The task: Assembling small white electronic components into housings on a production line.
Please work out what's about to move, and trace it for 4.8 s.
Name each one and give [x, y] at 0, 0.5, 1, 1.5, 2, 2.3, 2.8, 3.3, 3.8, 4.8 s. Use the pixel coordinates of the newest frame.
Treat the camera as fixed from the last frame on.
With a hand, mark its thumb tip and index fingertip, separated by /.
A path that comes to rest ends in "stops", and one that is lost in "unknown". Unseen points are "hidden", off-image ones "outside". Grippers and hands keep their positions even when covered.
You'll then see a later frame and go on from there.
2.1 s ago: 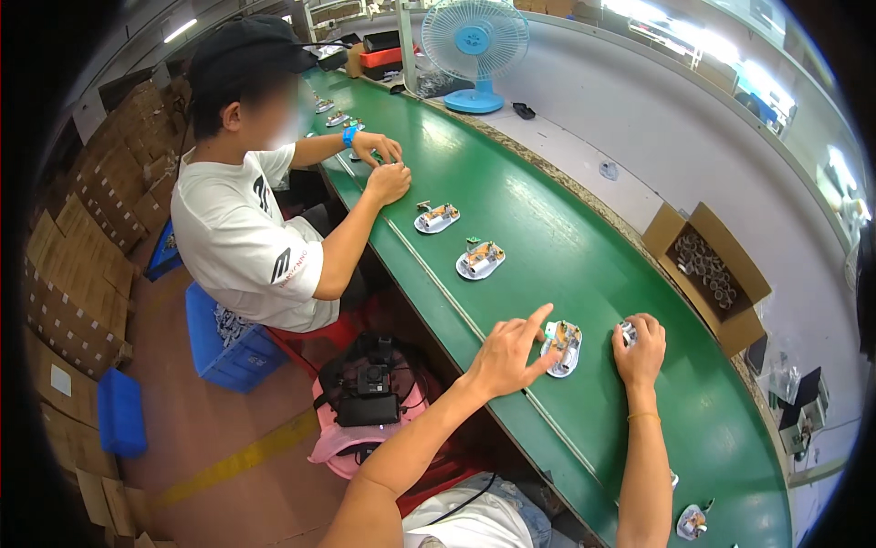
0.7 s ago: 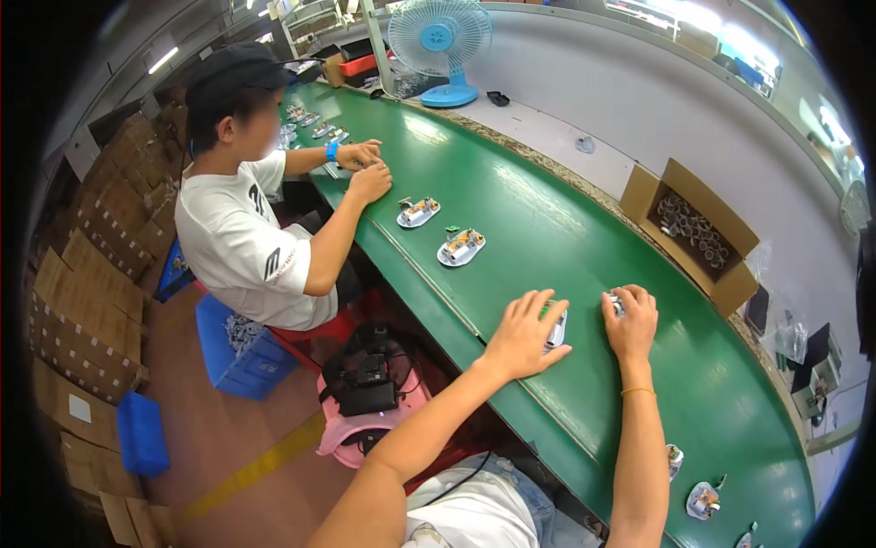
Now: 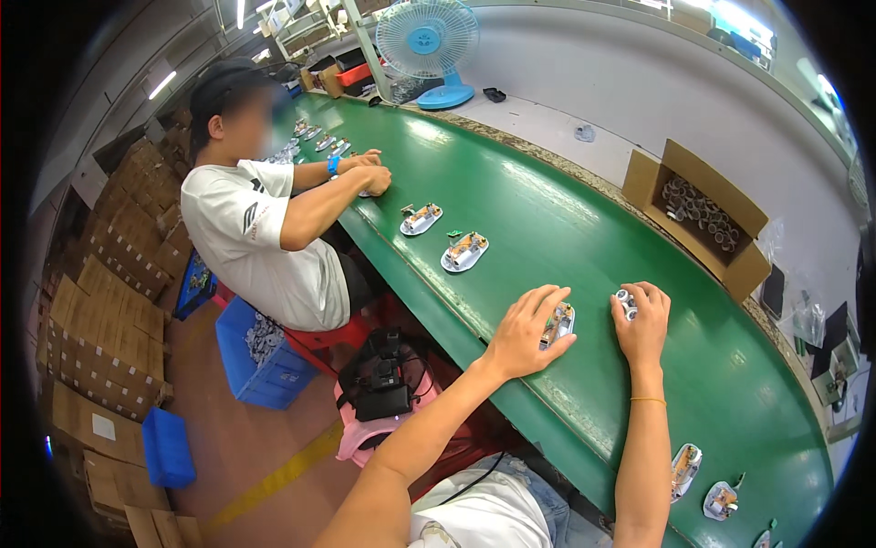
left hand: [571, 338]/[569, 293] [539, 292]/[539, 269] [539, 303]/[543, 279] [543, 306]/[546, 282] [545, 303]/[550, 284] [546, 306]/[556, 290] [510, 281]/[516, 267] [526, 304]/[539, 288] [552, 379]/[568, 365] [555, 360]/[562, 347]
right hand: [616, 303]/[625, 292] [589, 272]/[593, 269] [580, 270]/[592, 262] [593, 295]/[610, 287] [588, 280]/[603, 272] [602, 291]/[615, 285] [591, 278]/[600, 273] [616, 294]/[619, 291] [628, 305]/[637, 302] [640, 318]/[646, 311]

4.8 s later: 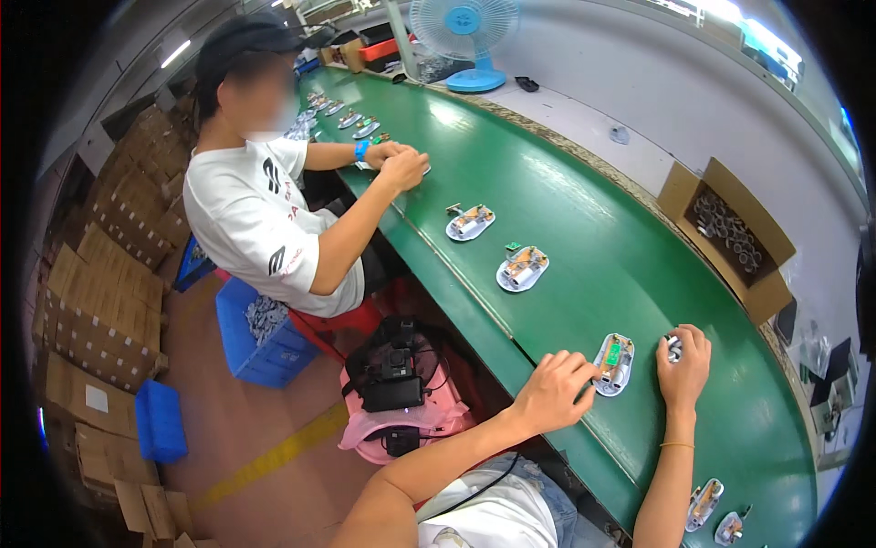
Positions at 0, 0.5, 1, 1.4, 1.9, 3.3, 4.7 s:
left hand: [586, 386]/[594, 374] [590, 383]/[596, 375] [563, 352]/[568, 349] [547, 342]/[558, 337] [517, 317]/[521, 316] [470, 243]/[483, 244] [614, 363]/[614, 345]

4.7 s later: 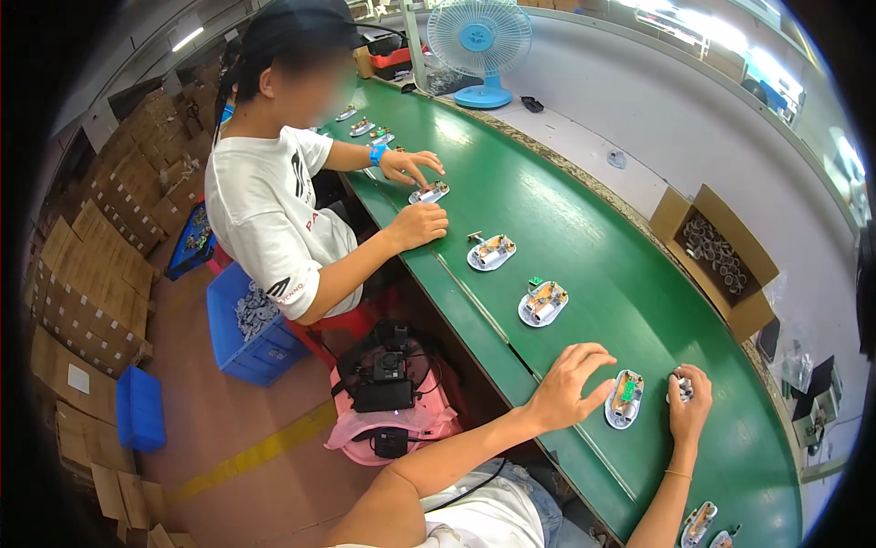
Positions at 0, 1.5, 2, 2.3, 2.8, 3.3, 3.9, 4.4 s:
left hand: [611, 388]/[612, 371] [625, 438]/[644, 382] [625, 439]/[646, 386] [623, 439]/[645, 385] [618, 444]/[642, 385] [570, 312]/[583, 302] [593, 342]/[612, 340] [624, 428]/[633, 421]
right hand: [673, 385]/[677, 380] [677, 382]/[681, 376] [683, 366]/[687, 360] [675, 376]/[680, 365] stops

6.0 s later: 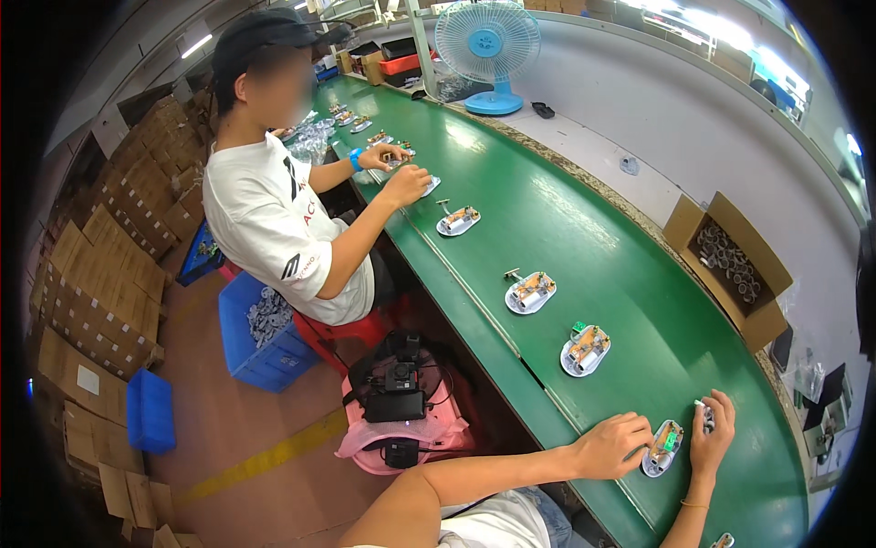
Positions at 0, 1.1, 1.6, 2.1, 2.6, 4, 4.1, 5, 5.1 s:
white scroll wheel: hidden [726, 400] [734, 396] [737, 399] [725, 397] [680, 447] [678, 449] [676, 452] [670, 448]
left hand: [640, 450]/[647, 445] [645, 439]/[650, 437] [647, 433]/[650, 434] [647, 433]/[647, 435] [628, 437]/[639, 432] [657, 449]/[670, 442] [658, 450]/[671, 442] [661, 452]/[674, 446] [655, 449]/[668, 441]
right hand: [699, 412]/[703, 407] [727, 407]/[728, 404] [736, 403]/[735, 397] [733, 403]/[736, 394] [715, 408]/[726, 389] [672, 462]/[682, 449] [672, 460]/[684, 450] [672, 463]/[681, 449] [666, 459]/[676, 441]

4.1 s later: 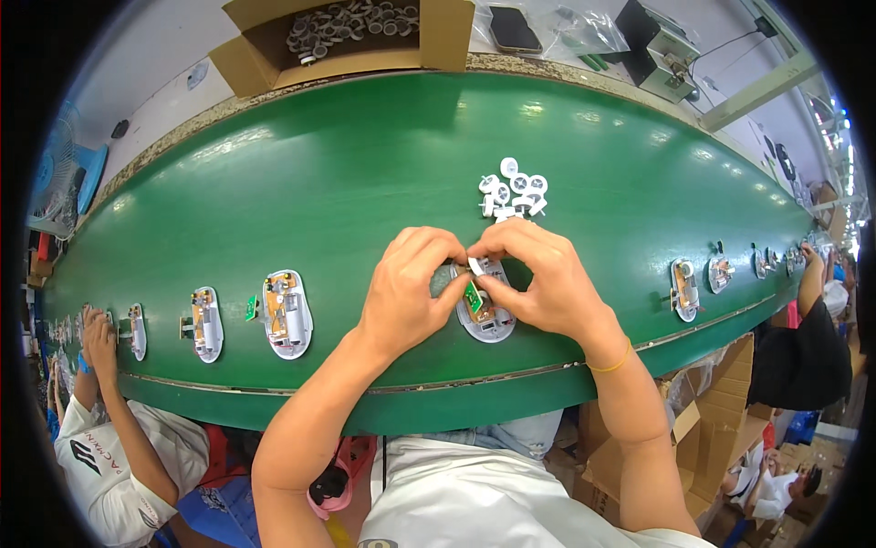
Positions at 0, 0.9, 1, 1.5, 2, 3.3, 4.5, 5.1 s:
bunch of white scroll wheels: [513, 193] [513, 193] [513, 193] [513, 193] [513, 193] [514, 217] [609, 175] [625, 165]
white mouse base with circuit boards: [485, 301] [485, 301] [485, 301] [485, 301] [485, 301] [519, 284] hidden [535, 257]
white scroll wheel: [476, 264] [482, 263] [470, 265] [503, 251] hidden hidden hidden hidden
left hand: [459, 281]/[460, 263] [465, 279]/[470, 262] [457, 282]/[459, 262] [496, 255]/[494, 244] [508, 254]/[505, 245] [509, 284]/[517, 270] [542, 303]/[540, 281] [571, 298]/[564, 260]
right hand: [486, 279]/[483, 258] [492, 276]/[483, 255] [481, 278]/[466, 254] [512, 255]/[500, 237] [532, 272]/[520, 256] [500, 197]/[496, 156] [631, 142]/[609, 131] [641, 143]/[617, 126]

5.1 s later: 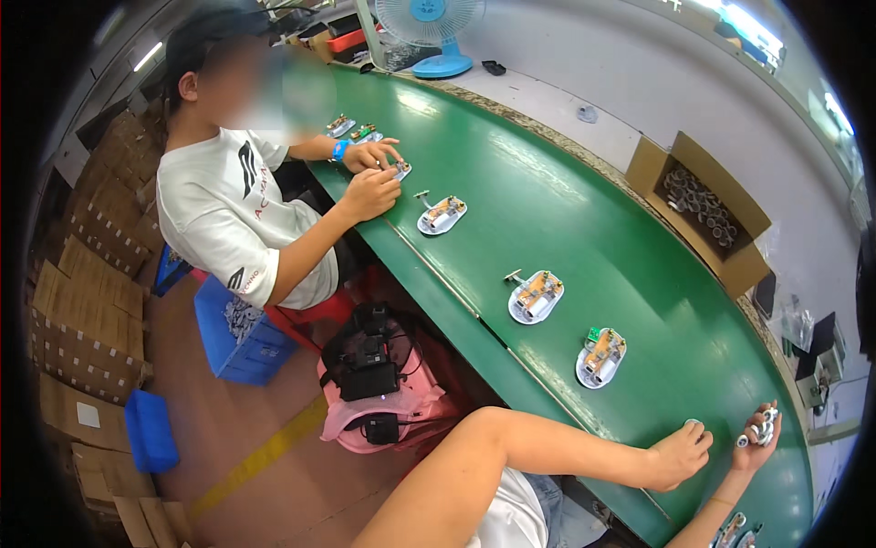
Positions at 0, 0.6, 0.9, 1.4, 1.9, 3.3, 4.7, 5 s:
bunch of white scroll wheels: [761, 425] [755, 422] [718, 421] [676, 420] [631, 435] [591, 381] [582, 241] [585, 237]
white scroll wheel: hidden hidden hidden hidden hidden [628, 416] [623, 357] [619, 363]
left hand: [677, 478]/[696, 451] [698, 465]/[708, 459] [706, 404]/[712, 418] [672, 392]/[690, 400] [633, 404]/[646, 420] [586, 394]/[607, 377] [574, 245]/[591, 235] [609, 298]/[627, 288]
right hand: [776, 419]/[773, 399] [773, 411]/[766, 391] [733, 407]/[726, 395] [667, 417]/[677, 395] [611, 449]/[628, 427] [614, 427]/[622, 415] [620, 368]/[629, 358] [620, 372]/[628, 361]

